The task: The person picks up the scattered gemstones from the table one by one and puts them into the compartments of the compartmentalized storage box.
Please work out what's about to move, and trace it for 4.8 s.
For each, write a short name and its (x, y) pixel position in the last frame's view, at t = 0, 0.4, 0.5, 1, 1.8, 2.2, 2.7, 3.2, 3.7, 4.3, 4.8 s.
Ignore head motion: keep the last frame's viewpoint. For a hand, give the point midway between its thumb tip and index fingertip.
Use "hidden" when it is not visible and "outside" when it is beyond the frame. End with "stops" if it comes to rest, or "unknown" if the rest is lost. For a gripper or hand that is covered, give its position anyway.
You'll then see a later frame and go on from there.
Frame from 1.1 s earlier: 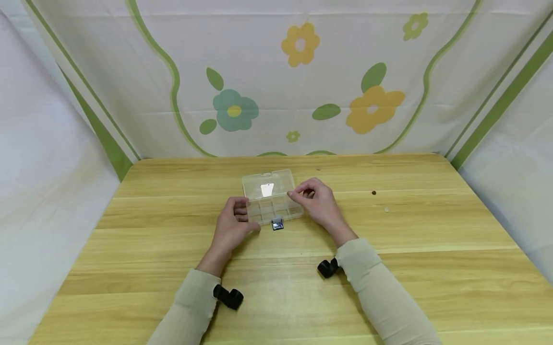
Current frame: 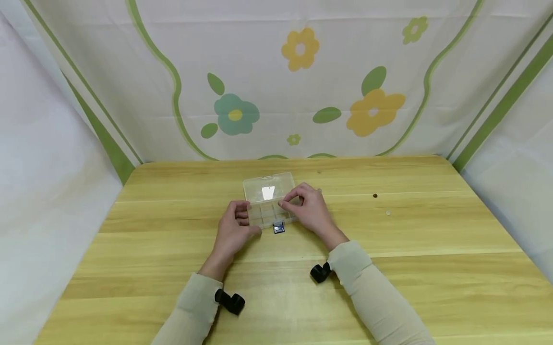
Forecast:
right hand: (282, 204) (283, 203) (283, 203) (283, 203) (289, 198) (300, 193) (309, 190) (317, 188) (317, 190) stops

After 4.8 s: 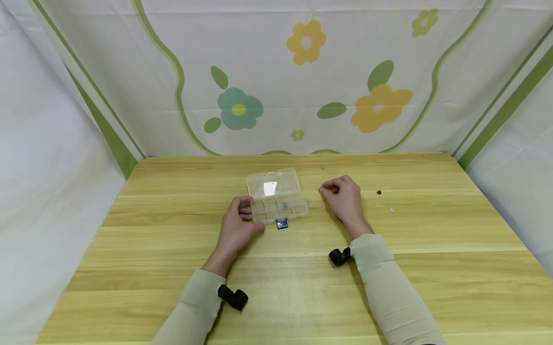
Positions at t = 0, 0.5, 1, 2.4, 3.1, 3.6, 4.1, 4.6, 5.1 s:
pale green gemstone: (321, 189) (320, 186) (318, 183) (302, 190) (292, 196) (284, 202) (277, 208) stops
right hand: (322, 189) (321, 187) (321, 183) (304, 190) (293, 197) (285, 204) (278, 210) stops

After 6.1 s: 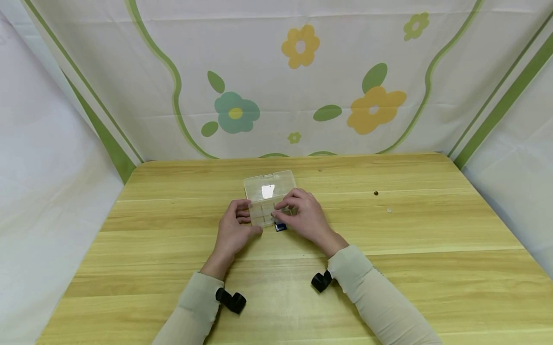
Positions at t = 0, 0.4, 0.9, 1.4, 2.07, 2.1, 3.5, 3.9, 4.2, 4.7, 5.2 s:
small amber gemstone: (320, 171) (320, 171) (320, 171) (320, 171) (320, 171) (320, 171) (317, 171) (319, 172) (320, 176) (319, 180) (312, 182)
right hand: (274, 214) (275, 212) (285, 203) (309, 188) (320, 181) (320, 180) (320, 172) (324, 172) (324, 175) (322, 181) (316, 182)

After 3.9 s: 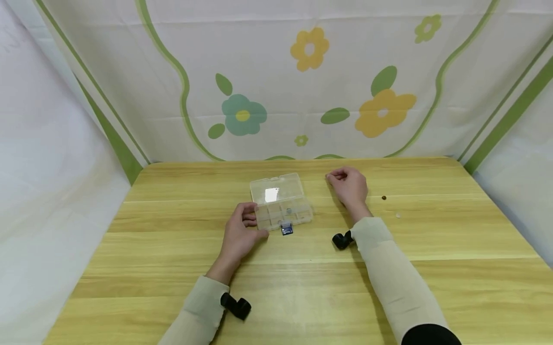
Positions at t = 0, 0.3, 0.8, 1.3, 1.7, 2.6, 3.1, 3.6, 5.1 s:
small amber gemstone: (327, 175) (328, 180) (326, 184) (319, 186) (314, 187) (296, 194) (285, 200) (279, 205) (277, 209)
right hand: (330, 175) (331, 178) (329, 184) (323, 185) (317, 187) (299, 195) (287, 200) (280, 206) (278, 209)

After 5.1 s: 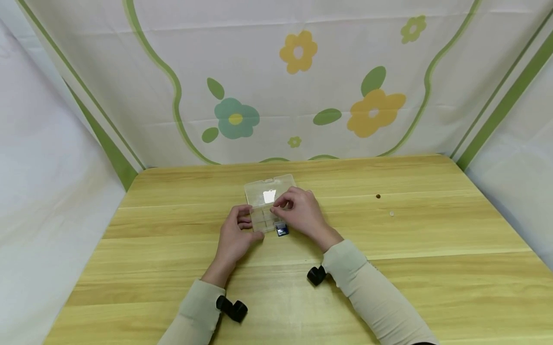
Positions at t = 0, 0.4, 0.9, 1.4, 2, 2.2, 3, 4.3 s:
right hand: (272, 210) (275, 207) (287, 198) (315, 189) (356, 181) (367, 181) (381, 191) (384, 196)

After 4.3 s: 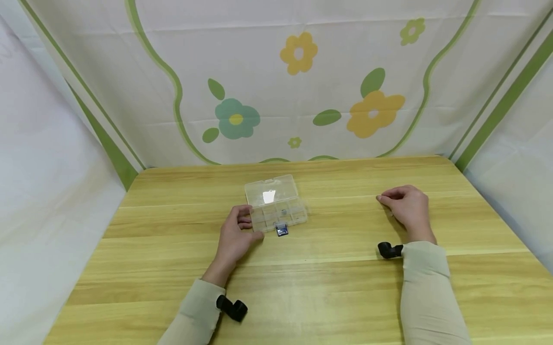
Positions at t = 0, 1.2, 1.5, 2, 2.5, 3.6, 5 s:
dark red gemstone: (378, 197) (349, 187) (342, 186) (325, 188) (308, 196) (271, 215) (262, 224)
right hand: (383, 196) (354, 186) (346, 186) (328, 188) (309, 195) (271, 215) (261, 225)

